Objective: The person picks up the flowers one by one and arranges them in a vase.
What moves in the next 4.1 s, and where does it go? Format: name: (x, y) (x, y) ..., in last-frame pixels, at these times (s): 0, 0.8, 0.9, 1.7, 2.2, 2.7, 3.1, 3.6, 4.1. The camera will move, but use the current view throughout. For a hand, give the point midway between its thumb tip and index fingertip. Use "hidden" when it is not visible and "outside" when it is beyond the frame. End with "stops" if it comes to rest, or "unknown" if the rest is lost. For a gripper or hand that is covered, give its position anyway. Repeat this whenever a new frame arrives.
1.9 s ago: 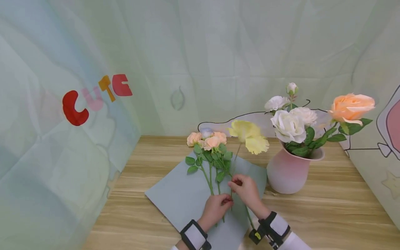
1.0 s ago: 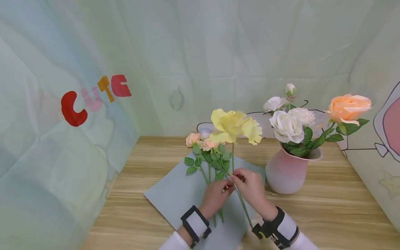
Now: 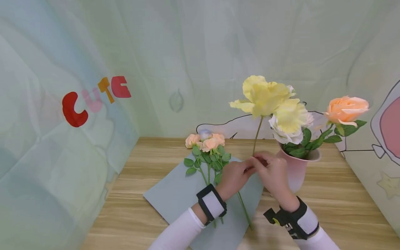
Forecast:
yellow flower with long stem: (262, 113) (286, 103) (290, 101) (318, 98) (318, 107) (326, 117) (321, 129) (314, 136) (287, 141)
left hand: (249, 167) (265, 153) (267, 152) (278, 145) (277, 148) (276, 146) (286, 145) (286, 145) (275, 145)
right hand: (244, 156) (263, 144) (265, 143) (280, 139) (280, 142) (282, 146) (284, 151) (283, 149) (283, 155)

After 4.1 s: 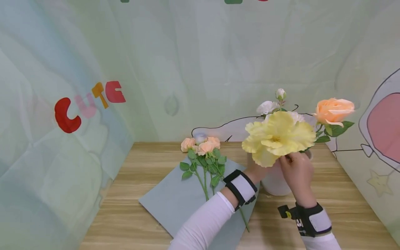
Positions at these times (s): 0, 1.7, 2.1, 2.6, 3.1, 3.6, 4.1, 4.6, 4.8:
yellow flower with long stem: (280, 142) (282, 155) stops
right hand: (276, 156) (278, 155) (277, 154) (272, 163) (250, 176) (238, 186) (230, 191) (227, 197) (227, 198)

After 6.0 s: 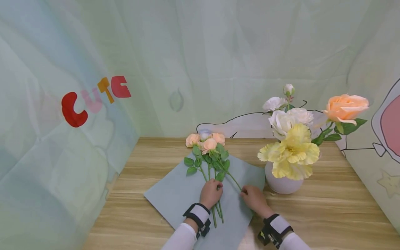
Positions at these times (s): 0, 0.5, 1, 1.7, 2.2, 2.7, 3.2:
peach rose with leafy stem: (222, 165) (223, 162) (224, 158) (221, 160) (222, 157) (229, 151) (237, 144)
left hand: (214, 186) (215, 180) (218, 176) (224, 175) (225, 173) (230, 173) (236, 171)

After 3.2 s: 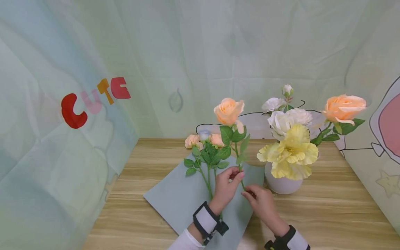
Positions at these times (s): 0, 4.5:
peach rose with leafy stem: (236, 144) (308, 131)
left hand: (235, 171) (313, 144)
right hand: (236, 191) (317, 147)

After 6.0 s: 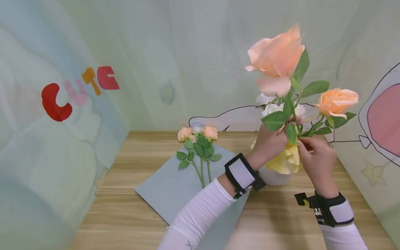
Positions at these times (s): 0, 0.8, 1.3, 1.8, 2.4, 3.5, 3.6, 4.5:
peach rose with leafy stem: (292, 104) (290, 116) (292, 121) (302, 125) (300, 127) (290, 128) (291, 128) (287, 127)
left hand: (289, 120) (281, 134) (276, 139) (282, 135) (285, 130) (250, 133) (242, 136) (205, 158)
right hand: (290, 139) (287, 146) (285, 149) unknown

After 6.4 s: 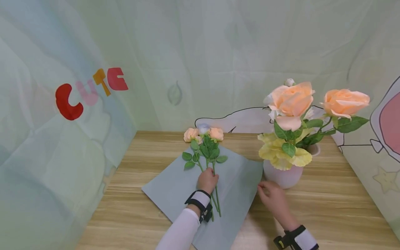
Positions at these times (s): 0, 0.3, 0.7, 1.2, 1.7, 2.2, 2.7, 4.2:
peach rose with leafy stem: (214, 155) (214, 155) (214, 155) (215, 155) (216, 156) (220, 155) (219, 153) (225, 151)
left hand: (208, 173) (208, 173) (208, 174) (209, 176) (208, 175) (209, 175) (211, 173) (220, 175)
right hand: (250, 185) (243, 191) (238, 197) (236, 202) (235, 203) (233, 204) (233, 204) (224, 195)

